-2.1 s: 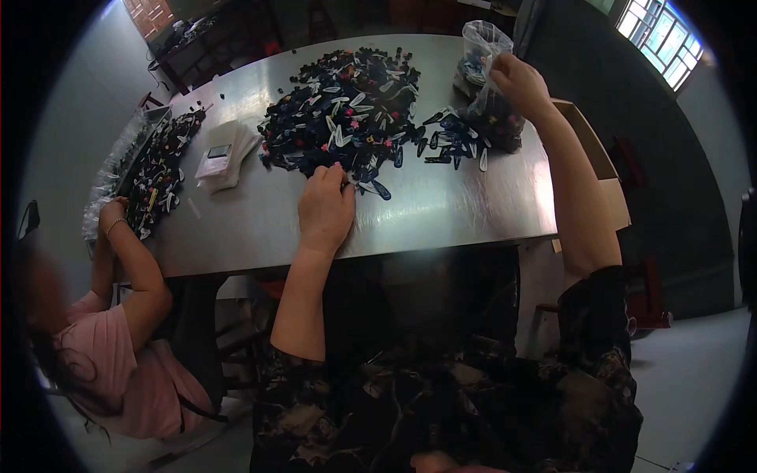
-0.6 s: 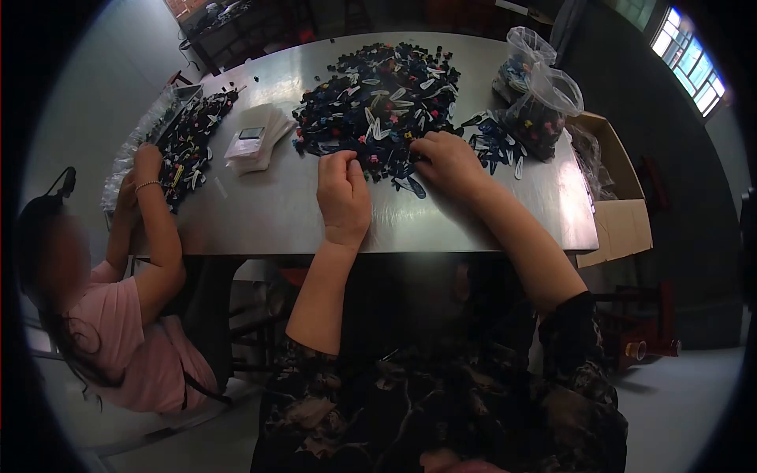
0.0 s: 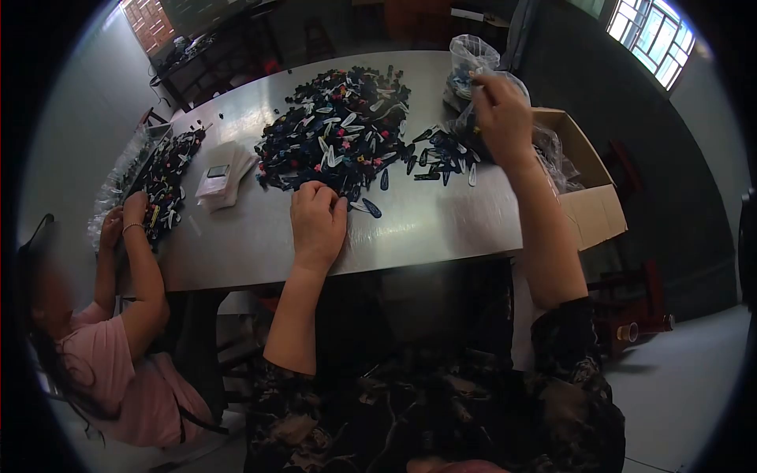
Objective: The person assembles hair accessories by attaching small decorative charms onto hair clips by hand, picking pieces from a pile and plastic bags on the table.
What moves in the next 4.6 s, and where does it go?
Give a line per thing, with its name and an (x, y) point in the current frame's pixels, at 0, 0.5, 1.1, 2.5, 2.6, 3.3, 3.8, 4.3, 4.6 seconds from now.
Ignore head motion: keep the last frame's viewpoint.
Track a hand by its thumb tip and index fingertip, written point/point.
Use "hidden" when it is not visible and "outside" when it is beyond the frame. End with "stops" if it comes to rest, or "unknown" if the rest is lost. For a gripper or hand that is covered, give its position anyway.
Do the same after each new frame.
left hand: (343, 203)/(335, 201) (335, 200)/(328, 195) (330, 202)/(321, 191) (387, 185)/(382, 158) (384, 169)/(381, 147) (387, 154)/(390, 150) (383, 172)/(377, 165) (413, 181)/(419, 172) (408, 168)/(406, 160)
right hand: (474, 88)/(475, 80) (504, 63)/(506, 61) (371, 205)/(374, 193) (430, 147)/(429, 141) (422, 152)/(421, 145) (413, 161)/(411, 153) (421, 144)/(425, 139) (418, 140)/(421, 136) (518, 70)/(524, 68)

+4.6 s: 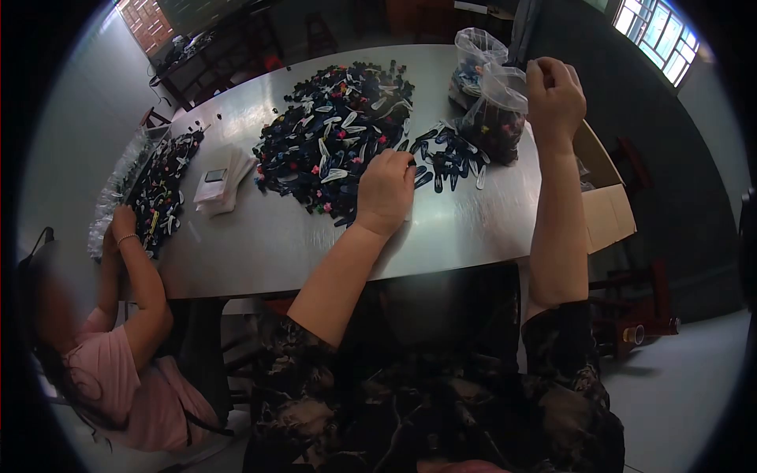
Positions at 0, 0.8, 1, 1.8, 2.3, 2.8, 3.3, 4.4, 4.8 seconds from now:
left hand: (412, 172)/(410, 163) (378, 143)/(394, 159) (394, 212)/(385, 189) (391, 175)/(389, 176) (391, 177)/(387, 173) (386, 169)/(380, 168) (385, 169)/(378, 168) (383, 191)/(374, 186) (362, 184)/(357, 182)
right hand: (530, 67)/(536, 65) (413, 161)/(415, 150) (412, 173)/(410, 162) (439, 150)/(440, 142) (527, 64)/(531, 57) (523, 64)/(535, 60) (527, 63)/(524, 60) (386, 178)/(384, 172) (394, 173)/(391, 166)

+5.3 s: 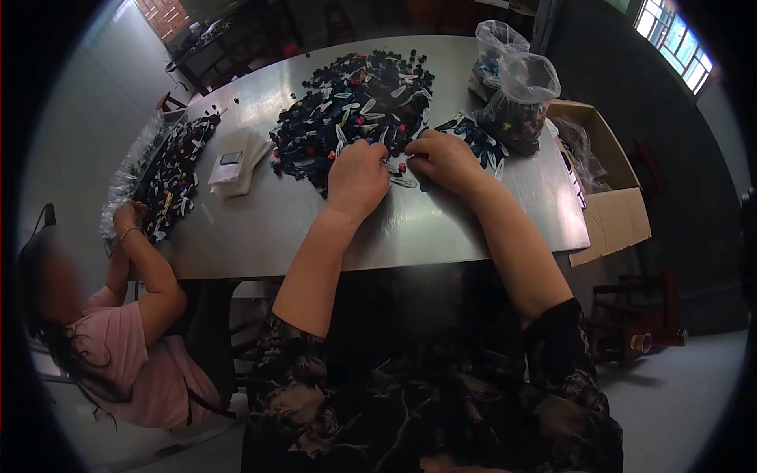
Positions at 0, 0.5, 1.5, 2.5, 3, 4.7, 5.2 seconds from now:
left hand: (381, 162)/(381, 158) (379, 165)/(382, 157) (401, 170)/(397, 166) (378, 145)/(369, 147) (374, 141)/(366, 145) stops
right hand: (412, 162)/(411, 154) (429, 153)/(422, 141) (542, 58)/(549, 53) (457, 111)/(458, 104) (430, 126)/(429, 122) (527, 65)/(539, 62) (532, 89)/(533, 74)

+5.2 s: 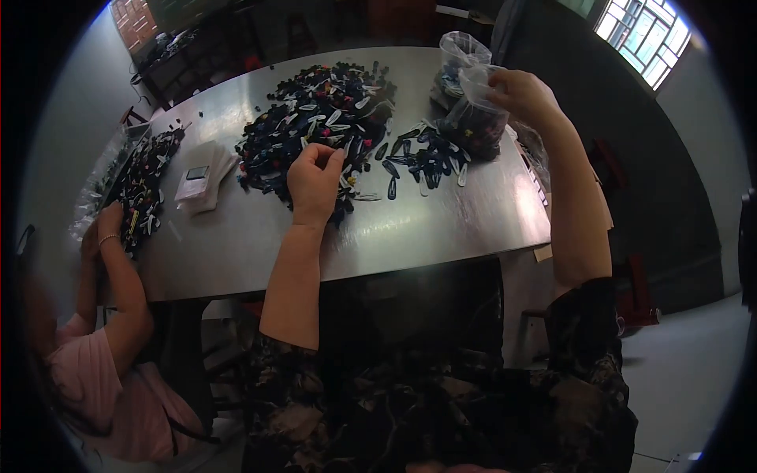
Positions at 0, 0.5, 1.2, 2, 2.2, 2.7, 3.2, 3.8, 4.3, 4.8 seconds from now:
clear plastic bag of dark and colorful charms: (479, 116) (485, 117) (485, 117) (485, 117) (484, 115) (498, 115) stops
left hand: (342, 149)/(336, 154) (338, 147)/(351, 159) (353, 175)/(354, 172) (384, 186)/(384, 183) (382, 185)/(382, 181) (393, 197)/(395, 188) (317, 187)/(298, 170) (376, 192)/(363, 167) (381, 149)/(375, 136) (393, 155)/(402, 142)
right hand: (493, 96)/(494, 82) (341, 167)/(339, 150) (393, 185)/(383, 177) (501, 106)/(505, 96) (515, 64)/(517, 57) (467, 131)/(469, 121) (411, 205)/(412, 199) (408, 208)/(409, 203) stops

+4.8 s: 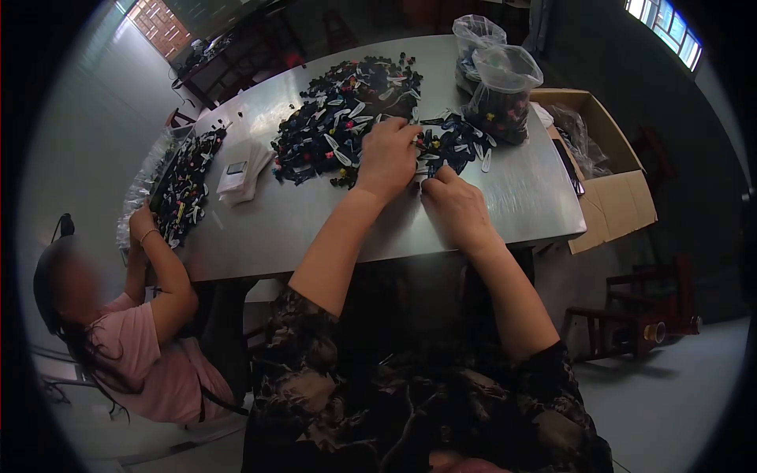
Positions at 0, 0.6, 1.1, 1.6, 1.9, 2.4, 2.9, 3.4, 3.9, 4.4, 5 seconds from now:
clear plastic bag of dark and colorful charms: (503, 97) (490, 98) (484, 90) (484, 90) (476, 99) (488, 90) (488, 90) (488, 90) (488, 90) (488, 99) (502, 97)
left hand: (411, 143)/(419, 130) (393, 164)/(387, 137) (417, 184)/(417, 174) (382, 171)/(390, 155) (390, 173)/(391, 165) (382, 167)/(386, 159) (384, 167)/(389, 160) (384, 167)/(386, 165) (381, 164)/(381, 164) unknown
right hand: (428, 195)/(430, 194) (517, 58)/(520, 47) (428, 142)/(429, 142) (470, 103)/(465, 95) (494, 48)/(493, 43) (436, 131)/(440, 126) (459, 90)/(466, 85) (429, 119)/(429, 116) (421, 129)/(425, 123) (498, 56)/(504, 54) (421, 151)/(420, 145)

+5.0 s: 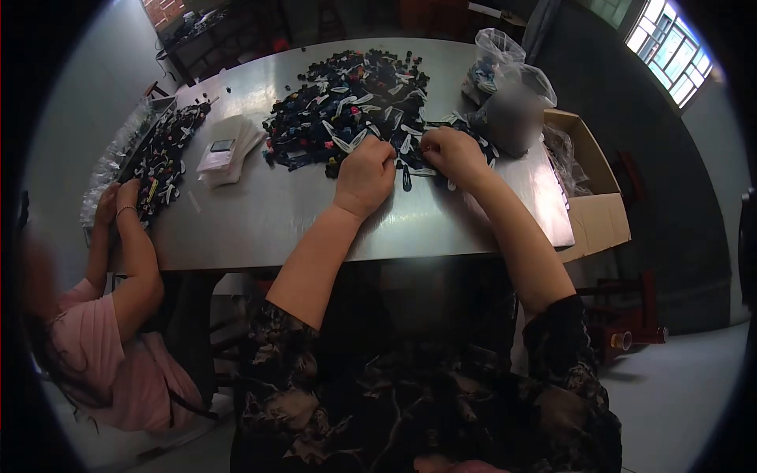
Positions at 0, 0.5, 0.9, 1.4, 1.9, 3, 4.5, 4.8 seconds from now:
left hand: (388, 160)/(390, 157) (412, 168)/(405, 140) (401, 160)/(404, 143) (397, 156)/(397, 144) (399, 163)/(395, 134) (387, 165)/(385, 160) (401, 160)/(402, 151) (395, 154)/(387, 148)
right hand: (428, 152)/(427, 146) (397, 159)/(394, 147) (403, 152)/(407, 147) (528, 75)/(536, 84) (395, 162)/(399, 158) (405, 166)/(403, 162) (404, 157)/(404, 151) (410, 160)/(417, 156)

